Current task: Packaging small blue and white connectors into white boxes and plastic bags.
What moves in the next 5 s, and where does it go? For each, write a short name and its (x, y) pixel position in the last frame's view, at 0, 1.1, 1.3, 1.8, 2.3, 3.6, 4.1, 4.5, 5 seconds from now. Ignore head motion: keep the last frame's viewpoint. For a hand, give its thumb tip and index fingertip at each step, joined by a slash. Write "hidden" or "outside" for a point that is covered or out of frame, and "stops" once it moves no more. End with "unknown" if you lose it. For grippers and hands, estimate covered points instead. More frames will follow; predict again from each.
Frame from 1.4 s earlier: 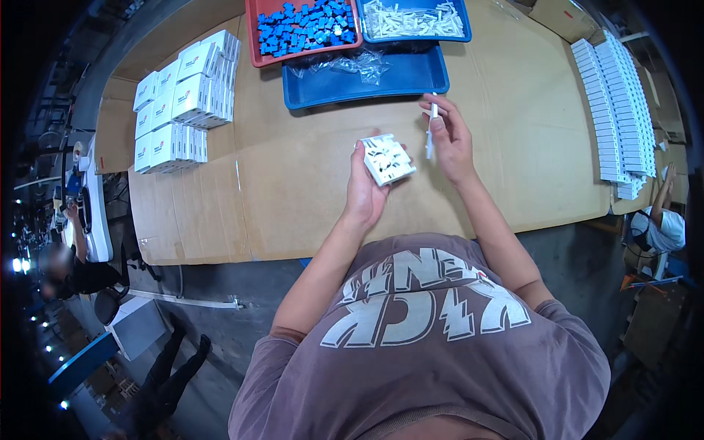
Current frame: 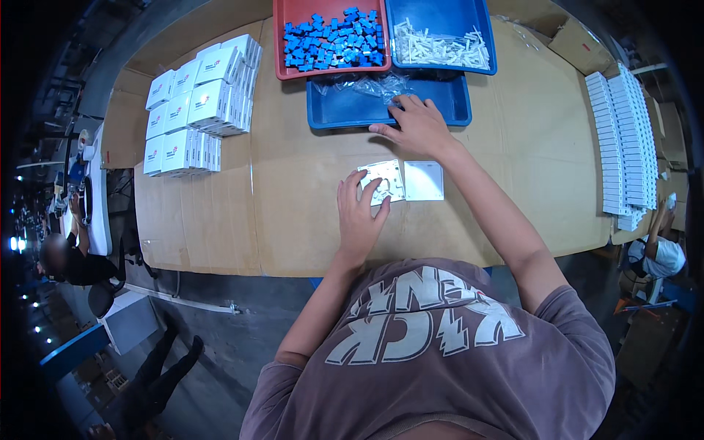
small clear plastic bag: hidden (426, 164) (415, 156) (425, 151) (433, 143) (421, 161) (416, 160) (420, 171) (414, 166)
left hand: (386, 200)/(379, 182) (406, 157)/(410, 154) (395, 155)/(401, 152) (403, 146)/(408, 142) (420, 154)/(421, 151) (418, 159)/(415, 163) (403, 153)/(405, 151) (428, 186)/(423, 148) (422, 179)/(417, 152)
right hand: (377, 129)/(395, 109) (441, 145)/(435, 148) (465, 129)/(460, 131) (454, 132)/(447, 138) (442, 141)/(437, 145) (434, 157)/(430, 150) (433, 163)/(429, 159) stops

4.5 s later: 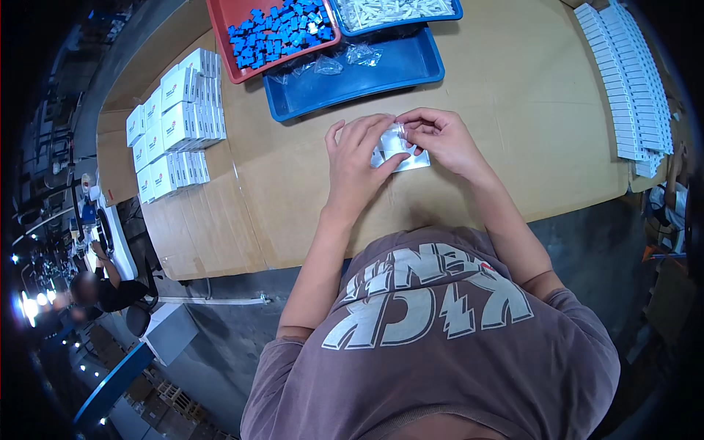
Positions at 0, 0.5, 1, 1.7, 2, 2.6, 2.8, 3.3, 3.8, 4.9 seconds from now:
small clear plastic bag: (393, 141) (385, 137) (384, 158) (386, 171) (381, 174) (383, 163) (384, 166) (382, 164) (382, 162) (377, 181)
small white connector: hidden hidden hidden hidden outside (392, 142) (389, 152) (388, 172) (383, 174) (378, 194)
left hand: (404, 156)/(387, 117) (397, 148)/(385, 122) (395, 160)/(389, 141) (376, 160)/(397, 159) (366, 159)/(392, 154) (361, 145)/(388, 145) (368, 147)/(394, 146) (364, 147)/(391, 145) (369, 148)/(391, 145) (361, 164)/(392, 166)
right hand: (405, 132)/(397, 124) (407, 133)/(399, 128) (432, 22)/(426, 18) outside/(394, 0) outside (397, 142)/(393, 134) (398, 151)/(394, 145) (383, 147)/(378, 147) (380, 148)/(376, 153) (414, 12)/(414, 9)

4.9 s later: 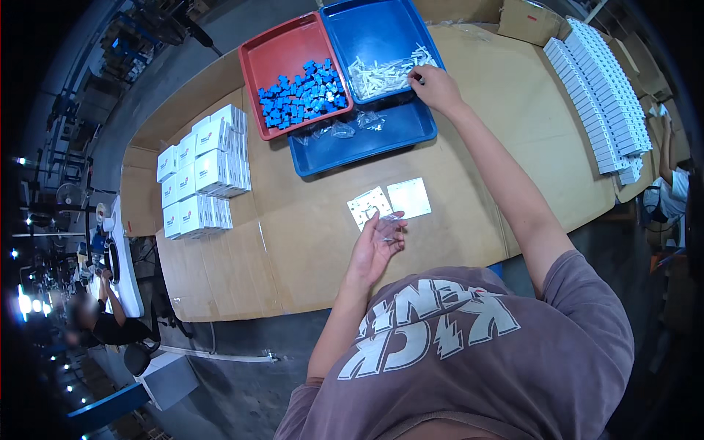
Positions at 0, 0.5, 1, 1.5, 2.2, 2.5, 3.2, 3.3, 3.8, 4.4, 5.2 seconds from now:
small clear plastic bag: (387, 229) (389, 230) (386, 212) (395, 213) (392, 214) (392, 213) (392, 216) (392, 218) (391, 225) (386, 221) (380, 206)
small white connector: (388, 240) (389, 241) (385, 223) (393, 225) hidden hidden hidden hidden hidden hidden hidden
small white connector: hidden (419, 56) (415, 171) (401, 196) (393, 204) hidden hidden hidden hidden hidden hidden
left hand: (374, 214)/(399, 215) (374, 216)/(399, 216) (366, 199)/(395, 197) (380, 199)/(404, 202) (381, 204)/(399, 203) (383, 202)/(400, 200) (381, 206)/(401, 201) (376, 203)/(404, 203) (375, 211)/(404, 211) (368, 208)/(397, 204) (359, 196)/(385, 190)
right hand: (411, 80)/(411, 78) (422, 52)/(419, 54) (421, 168)/(415, 167) (407, 190)/(399, 186) (401, 210)/(395, 211) (399, 212)/(392, 215) (393, 196)/(385, 200) (397, 162)/(389, 167) (412, 73)/(411, 72) (409, 73)/(407, 70) (387, 153)/(381, 151)

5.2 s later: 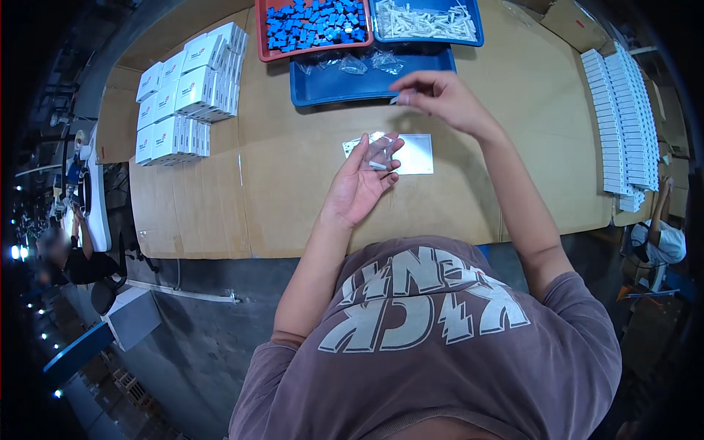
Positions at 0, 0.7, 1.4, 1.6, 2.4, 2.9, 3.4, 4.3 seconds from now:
small clear plastic bag: (381, 154) (388, 160) (390, 162) (387, 163) (382, 157) (392, 160) (391, 162) (387, 176)
small white connector: (394, 100) (389, 147) hidden hidden hidden hidden hidden hidden
small white connector: hidden hidden hidden hidden (406, 81) (396, 145) (393, 142) hidden
left hand: (360, 138)/(390, 137) (371, 143)/(397, 147) (375, 146)/(397, 147) (368, 144)/(399, 149) (363, 142)/(394, 142) (379, 144)/(402, 147) (376, 147)/(395, 148) (375, 161)/(404, 165)
right hand: (403, 97)/(396, 94) (399, 148)/(394, 145) (390, 142)/(385, 152) (425, 60)/(420, 59) (414, 82)/(410, 79) (407, 145)/(402, 142) (394, 153)/(386, 156) (412, 33)/(422, 32)

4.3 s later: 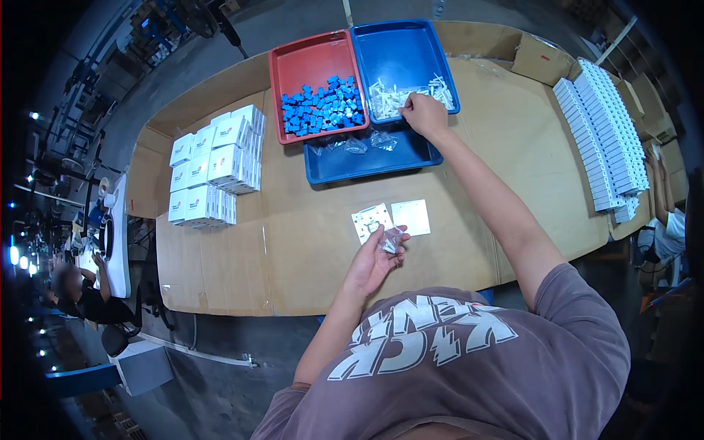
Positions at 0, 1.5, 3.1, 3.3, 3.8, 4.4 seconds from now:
small clear plastic bag: (391, 240) (386, 215) stops
left hand: (379, 228)/(404, 228) (368, 204)/(396, 202) (384, 211)/(388, 208) (381, 211)/(381, 205) stops
right hand: (401, 111)/(409, 108) (415, 177)/(410, 176) (393, 206)/(392, 190) (394, 207)/(393, 191) (400, 202)/(396, 198) (400, 202)/(397, 200)

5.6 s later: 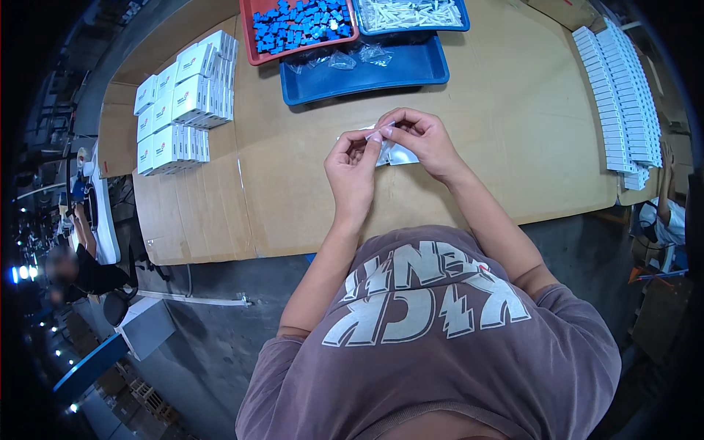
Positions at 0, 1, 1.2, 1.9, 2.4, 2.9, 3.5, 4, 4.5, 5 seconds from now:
left hand: (376, 135)/(376, 132) (370, 144)/(380, 146) (371, 143)/(376, 143) (378, 146)/(377, 144) (379, 144)/(375, 129) (371, 143)/(365, 128) (376, 145)/(367, 126) (371, 145)/(365, 129) (364, 151)/(361, 135) (368, 145)/(365, 137)
right hand: (386, 130)/(381, 126) (403, 141)/(394, 139) (406, 144)/(401, 137) (388, 146)/(380, 119) (389, 142)/(382, 125) (393, 142)/(384, 117) (393, 144)/(386, 123) (388, 148)/(378, 124) (384, 143)/(375, 128) (382, 142)/(372, 126)

